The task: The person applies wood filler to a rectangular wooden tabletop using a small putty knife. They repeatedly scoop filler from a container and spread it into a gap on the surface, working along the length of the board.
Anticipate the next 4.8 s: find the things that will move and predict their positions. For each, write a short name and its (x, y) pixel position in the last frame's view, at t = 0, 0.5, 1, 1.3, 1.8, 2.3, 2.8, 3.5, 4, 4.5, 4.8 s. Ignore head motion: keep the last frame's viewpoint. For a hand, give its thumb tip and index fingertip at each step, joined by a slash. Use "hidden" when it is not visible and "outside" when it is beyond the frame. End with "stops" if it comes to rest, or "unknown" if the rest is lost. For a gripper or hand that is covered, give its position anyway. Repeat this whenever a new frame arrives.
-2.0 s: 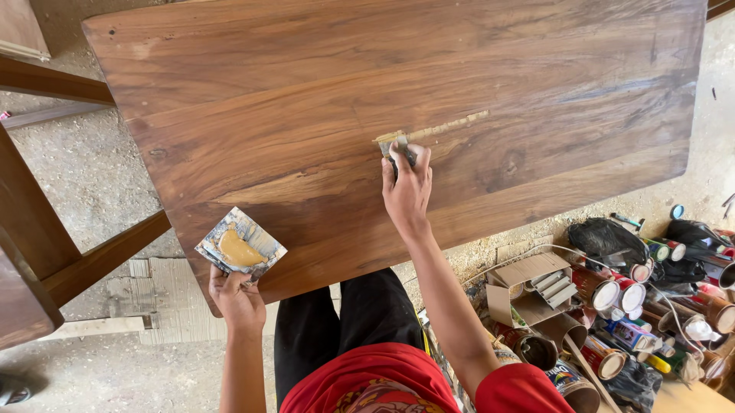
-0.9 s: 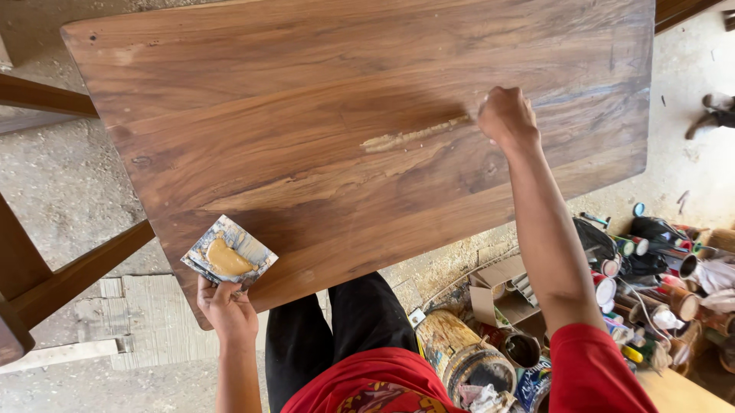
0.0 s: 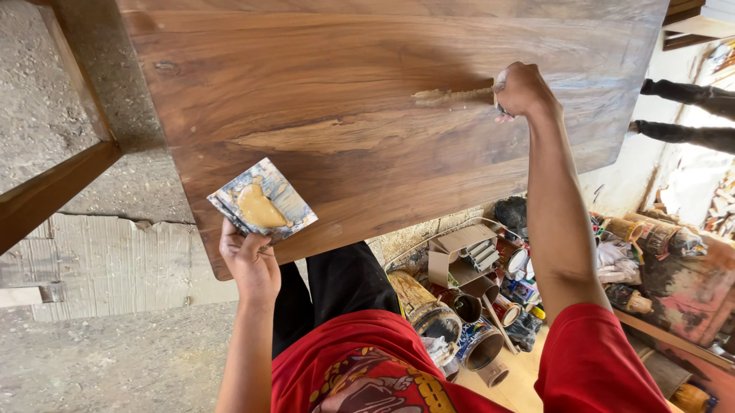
square palette with wood filler: (262, 204) (257, 210) (259, 218) (262, 220) (258, 214) (301, 185) (303, 187) stops
small putty knife: (498, 92) (463, 96) (416, 101) (426, 127) (444, 175) (450, 120) (439, 116) (442, 126) (447, 125) (454, 120) (448, 118)
left hand: (265, 232)/(248, 204) (257, 241)/(243, 211) (256, 248)/(246, 221) (258, 251)/(248, 222) (255, 247)/(245, 219) (307, 217)/(290, 186) (310, 217)/(293, 185) (310, 215)/(296, 185) stops
right hand: (495, 87)/(498, 97) (470, 99)/(466, 100) (432, 105)/(429, 111) (386, 136)/(383, 150) (464, 172)/(439, 168) (436, 123)/(452, 104) (424, 125)/(434, 108) (433, 134)/(440, 119) (440, 133)/(447, 120) (445, 126)/(455, 114) (439, 127)/(447, 115)

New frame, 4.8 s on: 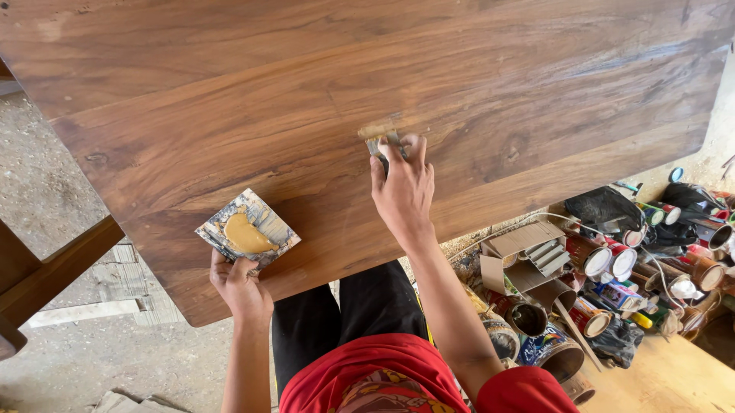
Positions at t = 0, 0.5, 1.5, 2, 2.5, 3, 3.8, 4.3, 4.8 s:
small putty knife: (385, 148) (375, 157) (366, 156) (363, 144) (371, 138) (384, 141) (399, 135) (398, 141) (389, 148)
right hand: (375, 160)/(384, 145) (364, 167)/(373, 153) (357, 165)/(367, 153) (349, 153)/(361, 137) (358, 146)/(371, 132) (373, 148)/(381, 131) (389, 142)/(399, 129) (390, 147)/(397, 134) (379, 155)/(388, 140)

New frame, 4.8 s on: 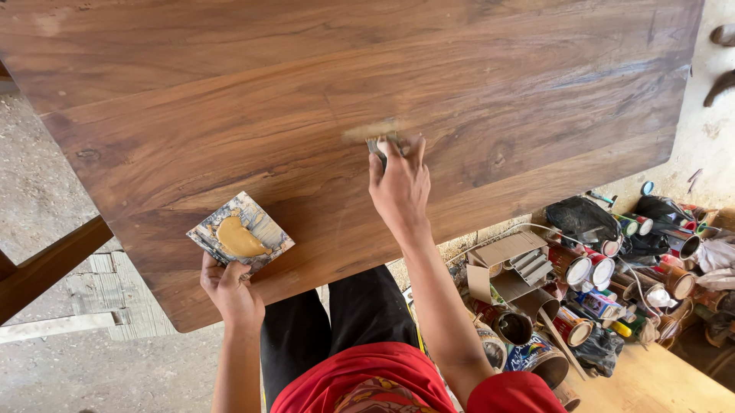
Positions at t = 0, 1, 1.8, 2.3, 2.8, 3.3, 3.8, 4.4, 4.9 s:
small putty knife: (384, 149) (413, 155) (425, 148) (411, 134) (401, 132) (406, 144) (403, 150) (386, 131) (381, 132)
right hand: (374, 156)/(383, 142) (404, 154)/(413, 142) (417, 148)/(426, 135) (404, 136)/(412, 127) (393, 134)/(402, 128) (395, 150)/(404, 139) (392, 150)/(402, 147) (376, 134)/(386, 129) (372, 136)/(385, 134)

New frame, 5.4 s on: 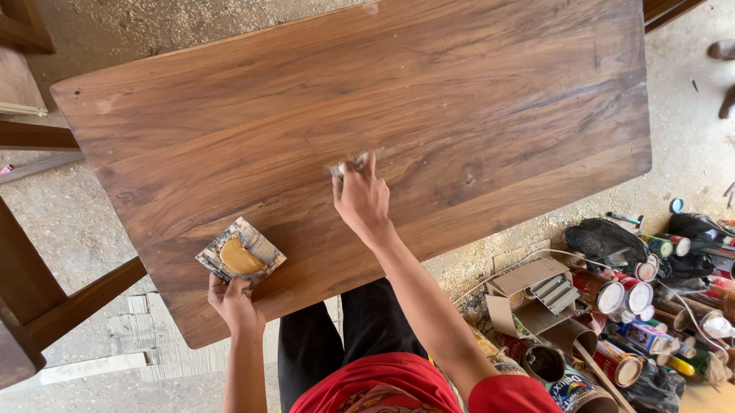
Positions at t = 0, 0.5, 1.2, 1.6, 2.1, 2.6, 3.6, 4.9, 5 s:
square palette with wood filler: (240, 257) (239, 256) (344, 262) (399, 291) (430, 301) (444, 300) (420, 275) (334, 327) (335, 327)
small putty knife: (346, 171) (385, 178) (410, 257) (446, 290) (483, 291) (492, 284) (505, 255) (373, 334) (371, 337)
left hand: (245, 279)/(232, 262) (245, 280)/(233, 260) (330, 291)/(329, 256) (381, 325)/(378, 278) (410, 335)/(402, 284) (424, 334)/(420, 282) (409, 307)/(401, 265) (328, 360)/(313, 327) (329, 357)/(313, 326)
right hand: (336, 176)/(347, 173) (376, 184)/(387, 179) (418, 267)/(400, 250) (443, 310)/(441, 287) (479, 311)/(479, 291) (489, 311)/(486, 286) (503, 272)/(500, 250) (378, 356)/(365, 337) (380, 354)/(363, 339)

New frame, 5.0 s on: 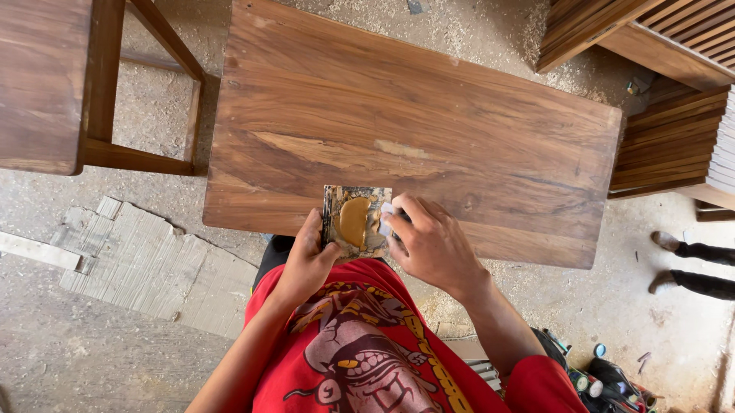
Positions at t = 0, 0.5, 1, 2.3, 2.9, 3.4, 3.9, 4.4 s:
square palette with wood filler: (357, 221) (368, 219) stops
small putty knife: (392, 220) (392, 218) (396, 221) (396, 225) (403, 225) (382, 226) (395, 236) (383, 233)
left hand: (341, 242)/(343, 213) (353, 241)/(358, 209) (354, 237)/(361, 207) (354, 237)/(360, 211) (354, 234)/(360, 209) (356, 239)/(361, 209) stops
right hand: (391, 237)/(387, 219) (396, 232)/(393, 217) (392, 235)/(393, 216) (387, 240)/(393, 225) (397, 238)/(403, 223) (379, 240)/(384, 226) (387, 251)/(394, 236) (378, 249)/(383, 234)

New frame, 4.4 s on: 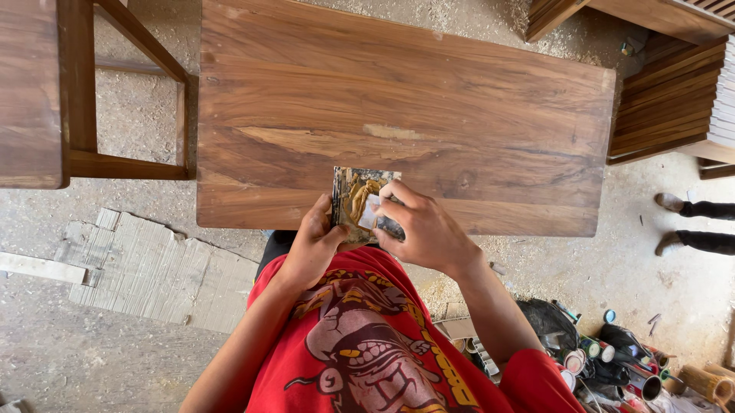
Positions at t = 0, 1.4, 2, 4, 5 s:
square palette with wood filler: (364, 203) (352, 192) (359, 199) hidden (403, 171)
small putty knife: (379, 216) (382, 203) (408, 216) (455, 233) (443, 202)
left hand: (351, 226)/(355, 198) (341, 216)/(340, 186) (339, 218)/(346, 187) unknown
right hand: (374, 232)/(379, 217) (374, 217)/(381, 199) (398, 231)/(400, 215) (475, 243)/(469, 219) (431, 221)/(445, 203)

